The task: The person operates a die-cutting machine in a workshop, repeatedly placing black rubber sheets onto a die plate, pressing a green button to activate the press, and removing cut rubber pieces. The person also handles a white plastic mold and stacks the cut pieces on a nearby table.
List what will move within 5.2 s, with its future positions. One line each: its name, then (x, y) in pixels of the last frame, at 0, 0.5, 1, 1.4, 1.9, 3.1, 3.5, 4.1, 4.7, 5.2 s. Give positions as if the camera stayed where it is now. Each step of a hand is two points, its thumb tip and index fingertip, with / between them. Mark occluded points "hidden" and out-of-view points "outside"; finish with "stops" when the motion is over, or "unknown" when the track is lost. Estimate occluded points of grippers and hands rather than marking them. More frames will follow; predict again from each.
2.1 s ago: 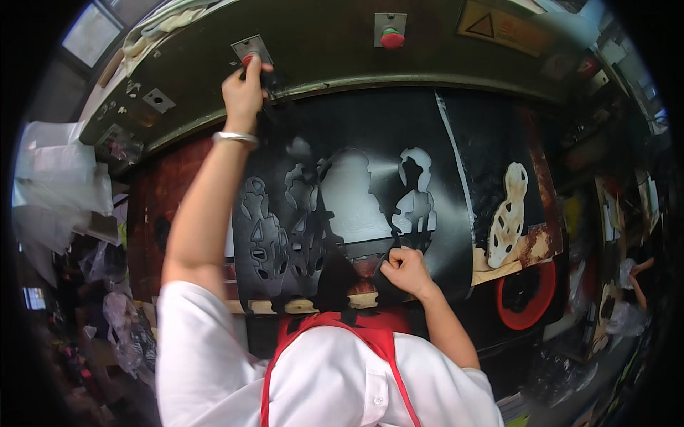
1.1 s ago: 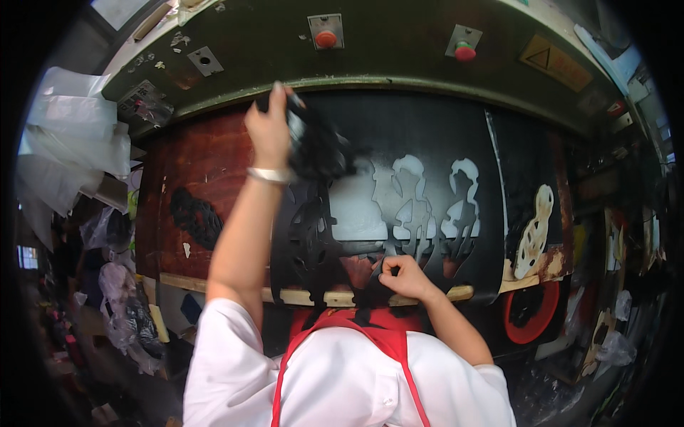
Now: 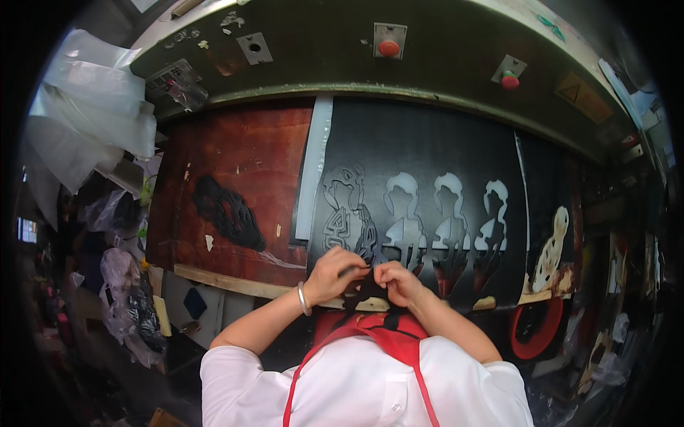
white shoe-shaped cutting die: (550, 251) (550, 251) (550, 251) (550, 251) (550, 251) (548, 242) (570, 255) (546, 226) (360, 144) (369, 112)
black rubber sheet with cutouts: (422, 203) (410, 188) (406, 187) (416, 196) (416, 196) (416, 196) (414, 197) (416, 202) (412, 177) (413, 139)
bunch of black cut rubber pieces: (351, 219) (272, 118) (148, 88) (176, 138) (227, 201) stops
red-brown wooden sliding press table: (251, 171) (251, 171) (251, 171) (251, 171) (251, 171) (251, 171) (251, 171) (251, 171) (251, 171) (282, 124)
left hand: (361, 271)/(361, 264) (187, 38)/(208, 50) unknown
right hand: (381, 277)/(377, 285) (359, 257)/(367, 265) (365, 272)/(368, 273) (422, 266)/(416, 248) (461, 250)/(456, 244) (515, 268)/(543, 257) (571, 283)/(564, 252) (548, 251)/(539, 230) (357, 193)/(377, 153) (511, 95)/(542, 99)

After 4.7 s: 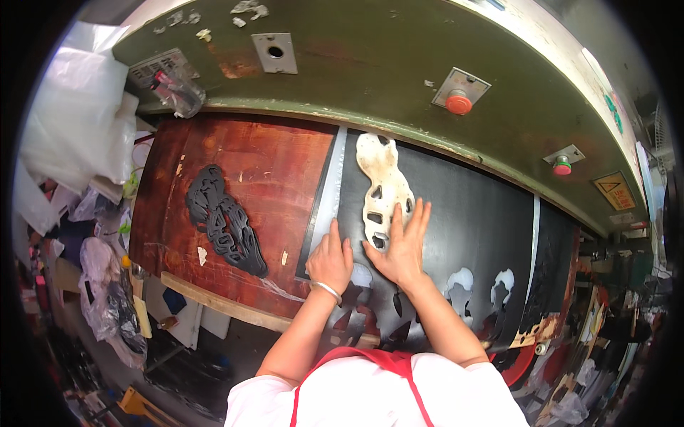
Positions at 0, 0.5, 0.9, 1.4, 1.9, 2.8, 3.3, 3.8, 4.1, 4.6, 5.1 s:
white shoe-shaped cutting die: (384, 192) (401, 156) (401, 156) (401, 156) (386, 186) (436, 216) (437, 182) (437, 188) (437, 191) (437, 195) (482, 218)
black rubber sheet with cutouts: (433, 240) (442, 197) (420, 193) (420, 206) (414, 203) (414, 203) (436, 224) (425, 205) (425, 197) (430, 241) (430, 241)
red-brown wooden sliding press table: (262, 192) (285, 164) (240, 172) (234, 181) (185, 182) (185, 182) (269, 172) (241, 171) (239, 167) (270, 184) (270, 184)
left hand: (346, 242)/(333, 220) (328, 203)/(317, 194) (342, 193)/(331, 193) (355, 209)/(347, 217) (354, 213)/(350, 196) (330, 249)/(330, 230) (323, 218)/(317, 208) (340, 190)/(328, 197) (352, 184)/(344, 191) (340, 233)/(324, 221) (351, 262)/(353, 236)
right hand: (370, 244)/(400, 206) (553, 171)/(579, 180) (536, 188)/(564, 186) (531, 182)/(534, 190) (388, 225)/(405, 187) (423, 272)/(450, 245) (529, 186)/(555, 187) (529, 198)/(557, 195) (540, 225)/(536, 245) (460, 223)/(479, 197) (469, 266)/(494, 237)

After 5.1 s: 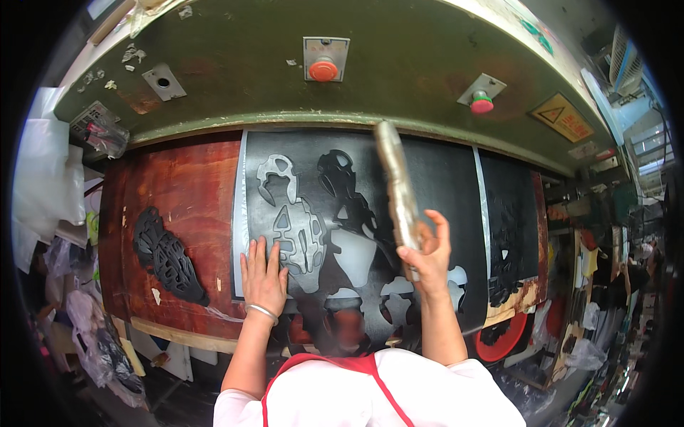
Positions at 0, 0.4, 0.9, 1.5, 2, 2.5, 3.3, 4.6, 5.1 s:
white shoe-shaped cutting die: (400, 195) (421, 212) (401, 184) (401, 184) (401, 184) (391, 181) (502, 247) hidden (450, 213)
black rubber sheet with cutouts: (363, 230) (363, 230) (363, 228) (358, 195) (366, 191) (330, 204) (330, 204) (374, 206) (372, 239)
red-brown wooden sliding press table: (187, 213) (187, 213) (195, 200) (180, 202) (176, 207) (186, 228) (186, 228) (219, 183) (209, 227)
left hand: (282, 271)/(276, 245) (280, 270)/(274, 245) (236, 272)/(232, 266) (239, 201)/(237, 215) (239, 231)/(241, 243) (300, 240)/(284, 215) (273, 288)/(267, 263) (228, 206)/(221, 208) (220, 268)/(213, 260)
right hand: (399, 252)/(426, 212) (411, 267)/(440, 234) (439, 188)/(468, 169) (462, 147)/(501, 140) (485, 223)/(486, 229) (399, 209)/(418, 191) (470, 286)/(501, 271) (470, 196)/(478, 202) (482, 272)/(487, 272)

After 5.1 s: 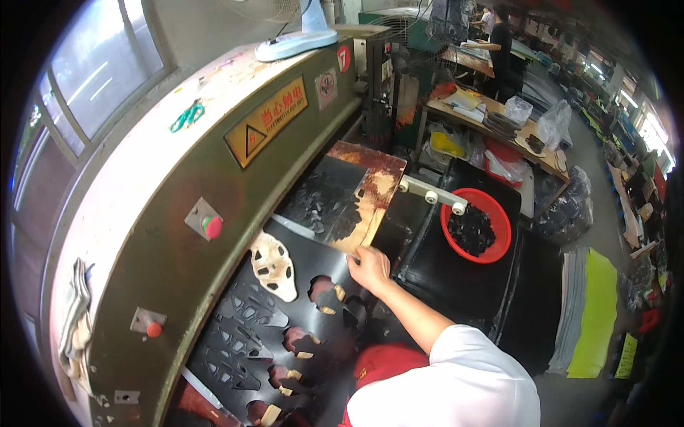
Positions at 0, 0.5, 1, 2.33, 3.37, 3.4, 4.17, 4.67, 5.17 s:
white shoe-shaped cutting die: (273, 265) (304, 271) (334, 243) (390, 226) stops
black rubber sheet with cutouts: (273, 326) (285, 336) (285, 336) (296, 335) (298, 346) (297, 348) (297, 353) (299, 355) (300, 358)
bunch of black cut rubber pieces: hidden hidden (328, 294) (99, 254) (127, 310) (126, 312) (296, 364) (100, 365) (278, 375)
left hand: (244, 424)/(240, 425) (272, 394)/(264, 390) (350, 318)/(354, 331) (58, 251)/(67, 247) (60, 292)/(66, 298) (53, 293)/(59, 298) (333, 395)/(328, 386) unknown
right hand: (343, 256)/(350, 249) (321, 311)/(313, 267) (355, 252)/(345, 234) (333, 313)/(346, 319) (334, 337)/(342, 331) (334, 341)/(341, 335) (338, 375)/(341, 374) (351, 382)/(331, 373) (317, 407)/(320, 408)

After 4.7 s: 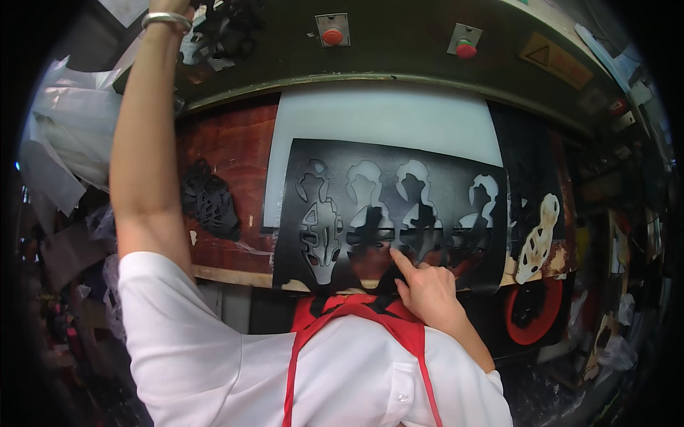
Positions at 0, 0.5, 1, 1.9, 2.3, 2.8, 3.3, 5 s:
black rubber sheet with cutouts: (390, 219) (384, 221) (389, 205) (382, 208) (382, 208) (397, 215) (437, 302) (188, 414)
bunch of black cut rubber pieces: (224, 32) (335, 206) (214, 143) (120, 141) (207, 200) stops
left hand: outside (330, 281)/(333, 266) (137, 106)/(156, 104) (75, 124)/(85, 121) (126, 148)/(126, 146) (276, 245)/(265, 224) (380, 233)/(386, 211) outside
right hand: (400, 285)/(398, 261) (348, 267)/(349, 271) (339, 256)/(347, 256) (378, 258)/(375, 242) (450, 232)/(448, 225) (511, 250)/(520, 246) (450, 408)/(454, 404) (168, 373)/(163, 365)

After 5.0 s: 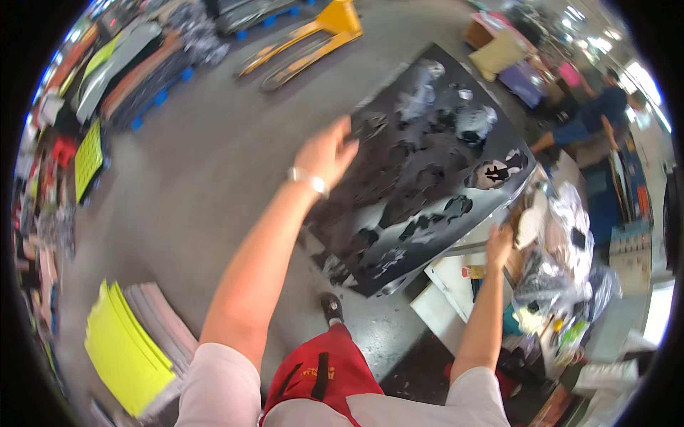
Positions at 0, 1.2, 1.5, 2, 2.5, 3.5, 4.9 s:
uncut black rubber sheet: hidden (218, 421) outside hidden hidden outside outside
left hand: (352, 147)/(343, 125) (274, 421)/(285, 418) outside outside unknown
right hand: (490, 227)/(498, 228) (243, 402)/(243, 395) (240, 385)/(241, 379) outside outside outside outside

